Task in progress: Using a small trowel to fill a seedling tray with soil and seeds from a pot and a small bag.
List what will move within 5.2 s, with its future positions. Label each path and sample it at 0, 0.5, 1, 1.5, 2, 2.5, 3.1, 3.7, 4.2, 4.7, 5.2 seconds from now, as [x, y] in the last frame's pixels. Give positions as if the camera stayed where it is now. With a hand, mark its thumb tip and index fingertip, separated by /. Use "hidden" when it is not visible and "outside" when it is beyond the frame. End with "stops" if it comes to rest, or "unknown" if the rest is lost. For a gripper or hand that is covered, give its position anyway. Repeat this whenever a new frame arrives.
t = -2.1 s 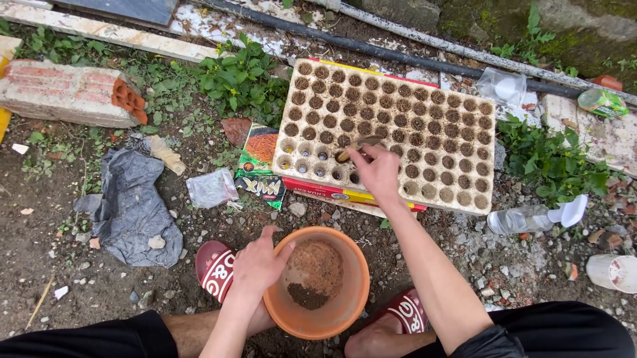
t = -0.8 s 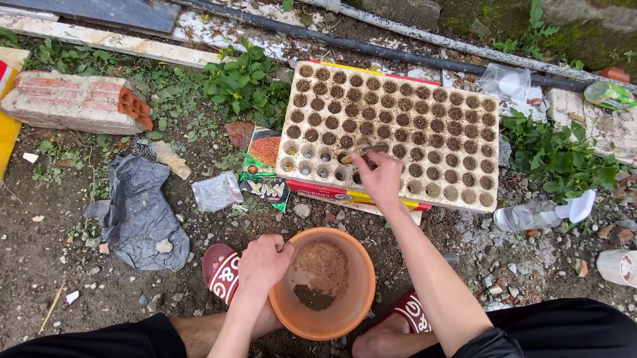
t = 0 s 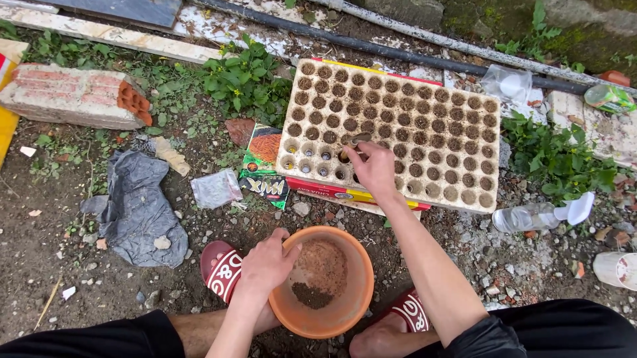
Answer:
small trowel with wooden handle: [355, 144] [359, 145] [354, 144] [357, 150] [354, 148] [350, 147] [355, 142] [357, 151] [355, 177] [356, 169] [351, 166]
right hand: [346, 149]/[356, 160] [353, 148]/[359, 148] [343, 151]/[354, 163] [346, 151]/[353, 167] [346, 153]/[354, 164] [340, 150]/[348, 164] [347, 146]/[357, 159] [344, 153]/[357, 163] [340, 176]/[350, 188] [337, 169]/[348, 182] [342, 171]/[349, 165]

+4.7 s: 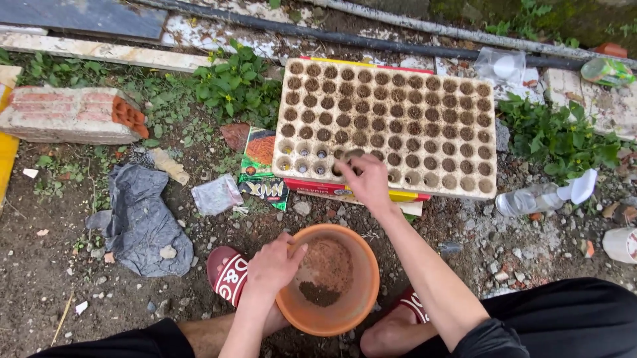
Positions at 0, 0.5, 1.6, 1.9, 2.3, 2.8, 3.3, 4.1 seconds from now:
small trowel with wooden handle: [349, 161] [345, 158] [404, 144] [411, 279] [419, 250] [415, 254] [422, 258] [442, 269]
small clear plastic seed bag: [217, 195] [217, 195] [217, 195] [239, 197] [238, 191] [222, 191] [265, 161] [464, 223]
left hand: [302, 247]/[291, 245] [301, 249]/[289, 245] [266, 225]/[262, 228] [215, 207]/[206, 209] [214, 202]/[212, 206] [205, 200]/[187, 198] [233, 173]/[233, 158] [376, 251]/[368, 231]
right hand: [331, 162]/[343, 174] [336, 164]/[343, 157] [389, 163]/[393, 170] [418, 287]/[419, 284] [430, 256]/[436, 255] [429, 261]/[432, 256] [410, 266]/[417, 255] [388, 248]/[381, 243]

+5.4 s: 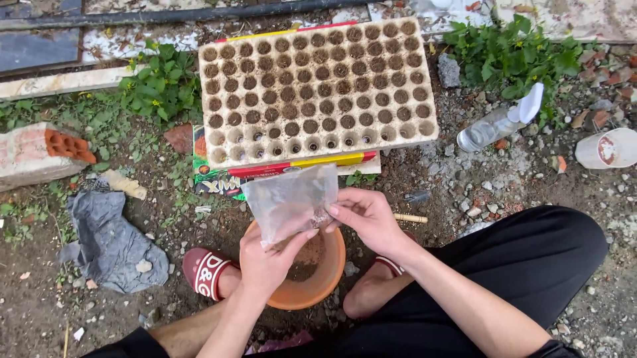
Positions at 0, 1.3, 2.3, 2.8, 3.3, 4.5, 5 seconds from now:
small clear plastic seed bag: [292, 203] [308, 203] [306, 200] [338, 163] [374, 129] [188, 202] [174, 212]
left hand: [310, 235]/[304, 221] [303, 239]/[299, 235] [300, 240]/[298, 233] [309, 191]/[308, 194] [280, 134]/[283, 131] [183, 202]/[179, 202] [170, 208]/[166, 213]
right hand: [331, 212]/[321, 204] [329, 222]/[315, 215] [331, 221]/[319, 216] [356, 193]/[345, 184] [380, 167]/[371, 159] [411, 225]/[416, 217] [417, 214]/[418, 216]

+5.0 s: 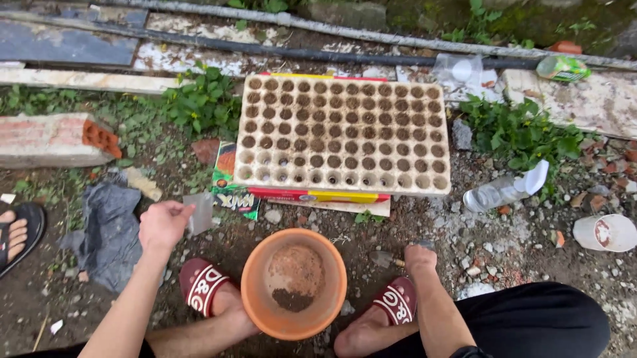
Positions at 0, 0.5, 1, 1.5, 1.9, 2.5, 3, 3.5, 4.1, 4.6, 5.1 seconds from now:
small trowel with wooden handle: [396, 262] [397, 266] [387, 275] [368, 259] [355, 239] [333, 231] [327, 231] [330, 243] [325, 244] [341, 239] [338, 234]
orange plastic pot: [294, 284] [294, 284] [294, 284] [305, 281] [308, 288] [303, 253] [294, 245] [304, 273] [300, 283] [290, 283] [296, 254]
left hand: [190, 210]/[185, 214] [183, 209]/[184, 219] [245, 263]/[230, 257] [260, 275]/[253, 284] [276, 290]/[265, 291] [272, 282]/[267, 281] [272, 282]/[266, 296] [289, 293]/[285, 306] [272, 298]/[260, 317] [261, 296]/[255, 298] [258, 273]/[260, 271]
right hand: [413, 258]/[413, 261] [410, 277]/[414, 262] [393, 280]/[388, 271] [366, 273]/[349, 269] [347, 241]/[347, 246] [345, 238]/[342, 233] [338, 238]/[337, 228] [338, 238]/[339, 237] [334, 241]/[333, 240] [339, 238]/[353, 237] [350, 228]/[354, 236]

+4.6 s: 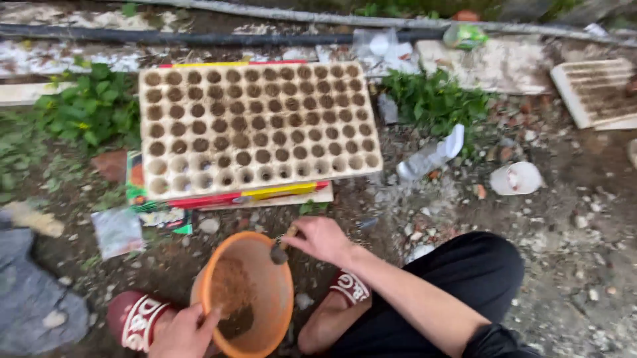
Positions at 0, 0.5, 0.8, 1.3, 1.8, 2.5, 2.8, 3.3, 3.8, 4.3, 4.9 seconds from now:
small trowel with wooden handle: [284, 244] [285, 235] [268, 231] [269, 231] [269, 232] [266, 233] [268, 241] [269, 239] [256, 267] [256, 257] [272, 216]
orange plastic pot: [245, 294] [239, 268] [228, 251] [222, 244] [224, 245] [230, 251] [230, 253] [224, 252] [215, 262] [217, 266] [230, 274]
left hand: [213, 317]/[208, 321] [199, 300]/[202, 296] [203, 288]/[199, 318] [196, 286]/[202, 311] [198, 285]/[201, 312] [199, 290]/[201, 317] [199, 291]/[203, 317] [193, 297]/[202, 289] [189, 296]/[192, 327] [191, 295]/[195, 322] [193, 306]/[202, 312]
right hand: [286, 238]/[301, 234] [296, 225]/[302, 232] [279, 228]/[284, 230] [284, 222]/[289, 238] [286, 224]/[286, 230] [276, 236]/[279, 232] [275, 245]/[281, 241] [282, 229]/[284, 235] [270, 250]/[286, 270] [276, 236]/[277, 250] [301, 204]/[300, 220]

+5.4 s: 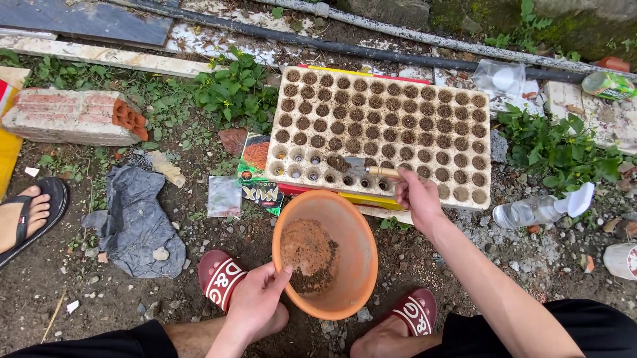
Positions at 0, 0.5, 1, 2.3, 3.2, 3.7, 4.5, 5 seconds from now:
small trowel with wooden handle: [373, 170] [364, 147] [361, 148] [377, 159] [368, 160] [377, 154] [371, 237] [365, 235]
orange plastic pot: [324, 255] [327, 259] [327, 261] [333, 264] [334, 264] [332, 259] [326, 262] [323, 258]
left hand: [286, 272]/[290, 285] [294, 274]/[291, 293] [296, 276]/[293, 292] [300, 277]/[295, 293] [299, 276]/[296, 291] [298, 272]/[295, 290] [292, 280]/[291, 290] [282, 279]/[287, 280]
right hand: [402, 170]/[391, 178] [377, 136]/[375, 152] [364, 145]/[374, 153] [394, 159]/[388, 171] [391, 160]/[384, 166] [401, 158]/[391, 165] [385, 241]/[380, 230] [374, 238]/[370, 228]

